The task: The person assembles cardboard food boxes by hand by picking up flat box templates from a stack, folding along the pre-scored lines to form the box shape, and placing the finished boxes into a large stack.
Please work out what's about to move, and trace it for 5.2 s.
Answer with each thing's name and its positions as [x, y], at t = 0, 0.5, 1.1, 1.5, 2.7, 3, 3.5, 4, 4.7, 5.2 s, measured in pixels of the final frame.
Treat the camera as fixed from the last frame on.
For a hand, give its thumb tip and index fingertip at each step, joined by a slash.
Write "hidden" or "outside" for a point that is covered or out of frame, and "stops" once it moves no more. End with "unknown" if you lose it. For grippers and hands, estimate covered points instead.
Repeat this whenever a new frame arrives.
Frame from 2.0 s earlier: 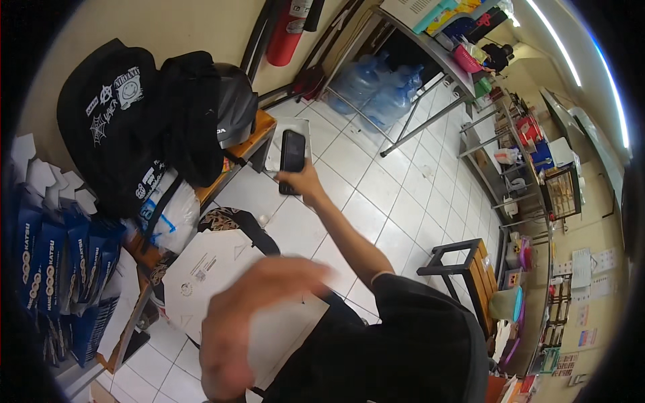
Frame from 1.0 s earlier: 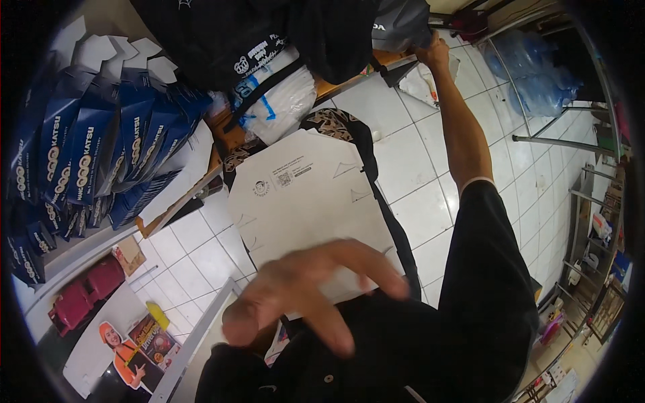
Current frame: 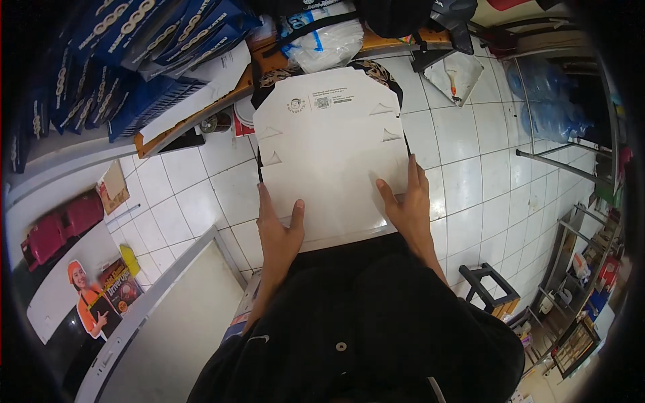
blue and white cardboard food box: [333, 161] [330, 165] [329, 163] [345, 160] [388, 81] [361, 78] [373, 90] [329, 170] [362, 120] [308, 168]
left hand: [299, 203]/[265, 186] [334, 206]/[310, 177] [335, 181]/[313, 160] [372, 155]/[353, 142] [364, 80]/[364, 69] [356, 87]/[356, 75] [340, 162]/[326, 125] [306, 190]/[297, 169] [213, 245]/[167, 81] [317, 185]/[321, 163]
right hand: [381, 182]/[412, 159] [338, 205]/[361, 172] [362, 170]/[365, 157] [387, 153]/[378, 157] [429, 179]/[432, 148] [410, 153]/[410, 128] [410, 181]/[395, 149] [337, 152]/[342, 117] [443, 163]/[451, 88] [354, 160]/[345, 89]

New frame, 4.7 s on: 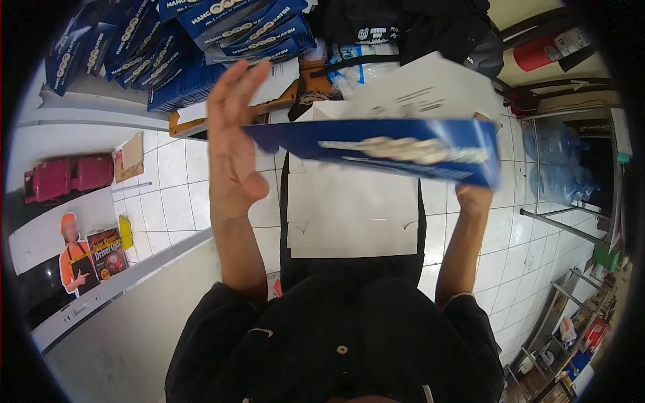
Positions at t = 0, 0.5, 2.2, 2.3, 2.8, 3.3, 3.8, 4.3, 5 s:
blue and white cardboard food box: [388, 136] [332, 176] [325, 171] [330, 174] [306, 168] [317, 174] hidden hidden hidden
blue and white cardboard food box: [353, 207] [353, 207] [353, 207] [353, 207] [353, 207] [353, 207] [353, 207] [353, 207] [356, 175]
left hand: [266, 190]/[248, 68] [337, 193]/[342, 176] [242, 182]/[233, 157] [279, 172]/[278, 150] [308, 161]/[298, 139] [325, 211]/[316, 165] [167, 124]/[53, 121] [186, 164]/[129, 134] [305, 196]/[280, 182]
right hand: [445, 191]/[460, 131] [376, 169]/[379, 113] [366, 181]/[356, 167] [362, 181]/[351, 170] [347, 171]/[337, 164] [347, 178]/[344, 158] outside unknown

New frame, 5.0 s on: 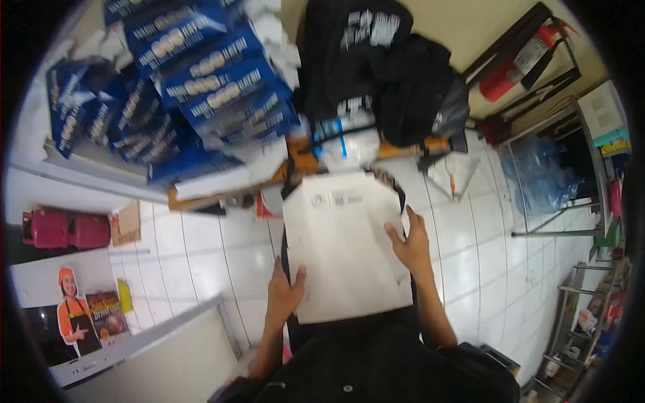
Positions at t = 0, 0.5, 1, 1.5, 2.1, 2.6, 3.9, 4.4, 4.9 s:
black smartphone: [458, 140] [458, 140] [458, 140] [453, 135] [449, 130] [450, 141] stops
left hand: [302, 268]/[277, 257] [322, 276]/[293, 254] [335, 287]/[317, 260] [336, 288]/[313, 261] [335, 290]/[313, 262] [339, 285]/[319, 256] [346, 284]/[321, 256] [345, 284]/[322, 256] unknown
right hand: [383, 223]/[398, 206] [372, 257]/[400, 237] [343, 277]/[376, 242] [448, 141]/[463, 134] [441, 135]/[464, 136] [376, 274]/[405, 251] [372, 266]/[400, 248] [366, 272]/[391, 250] [369, 266]/[387, 245]

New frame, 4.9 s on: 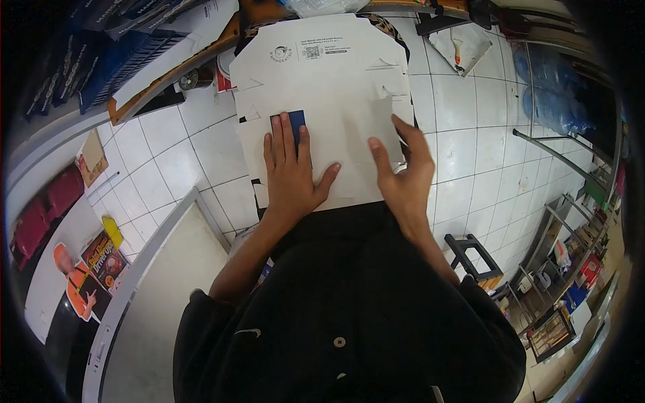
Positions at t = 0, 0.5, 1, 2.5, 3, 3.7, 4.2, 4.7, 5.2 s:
blue and white cardboard food box: [328, 114] [324, 113] [323, 117] [368, 49] [320, 39] [332, 105] [342, 110] [347, 43] [315, 113]
right hand: [370, 145]/[396, 117] [330, 172]/[365, 129] [332, 179]/[363, 138] [433, 187]/[437, 155] [413, 112]/[410, 96] [367, 85]/[377, 46] [331, 174]/[329, 132] [449, 90]/[422, 20] [320, 138]/[298, 98]

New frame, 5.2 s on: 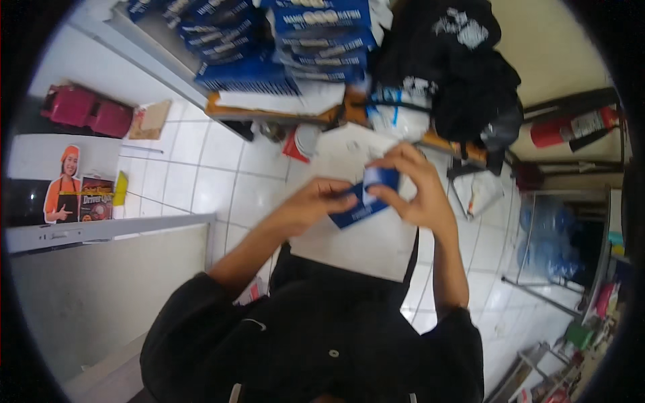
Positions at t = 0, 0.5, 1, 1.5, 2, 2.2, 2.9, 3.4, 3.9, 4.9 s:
blue and white cardboard food box: [361, 196] [349, 198] [369, 177] [363, 190] [414, 40] hidden hidden hidden hidden hidden
blue and white cardboard food box: [358, 237] [358, 237] [358, 237] [358, 237] [358, 237] [358, 237] [358, 237] [376, 196] [376, 198] [492, 171]
left hand: [352, 203]/[361, 197] [351, 196]/[358, 179] [361, 172]/[363, 149] [360, 201]/[365, 175] [342, 157]/[314, 80] [324, 162]/[292, 98] [317, 188]/[292, 163] [337, 210]/[318, 180] [352, 241]/[348, 210] [412, 155]/[414, 147]
right hand: [372, 194]/[373, 170] [369, 200]/[364, 185] [399, 177]/[396, 172] [380, 189]/[379, 186] [432, 112]/[459, 86] unknown

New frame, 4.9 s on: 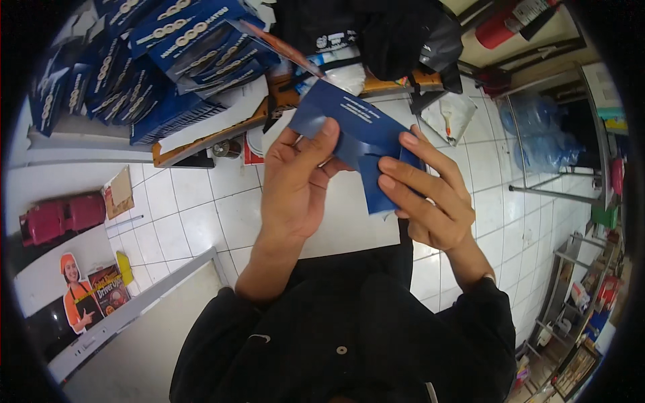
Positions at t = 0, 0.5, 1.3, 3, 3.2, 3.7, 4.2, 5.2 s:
blue and white cardboard food box: [353, 126] [310, 116] [289, 189] [278, 200] [277, 172] [275, 176] [183, 109] hidden
left hand: [323, 124]/[327, 112] [332, 136]/[333, 123] [295, 204]/[286, 177] [302, 186]/[302, 162] [224, 176]/[212, 161] [292, 169]/[282, 148] [259, 182]/[213, 142] [238, 173]/[207, 150]
right hand: [384, 209]/[377, 177] [368, 169]/[363, 148] [312, 181]/[311, 156] [331, 181]/[322, 171] [342, 152]/[334, 149] [326, 168]/[317, 166] [328, 192]/[321, 161] unknown

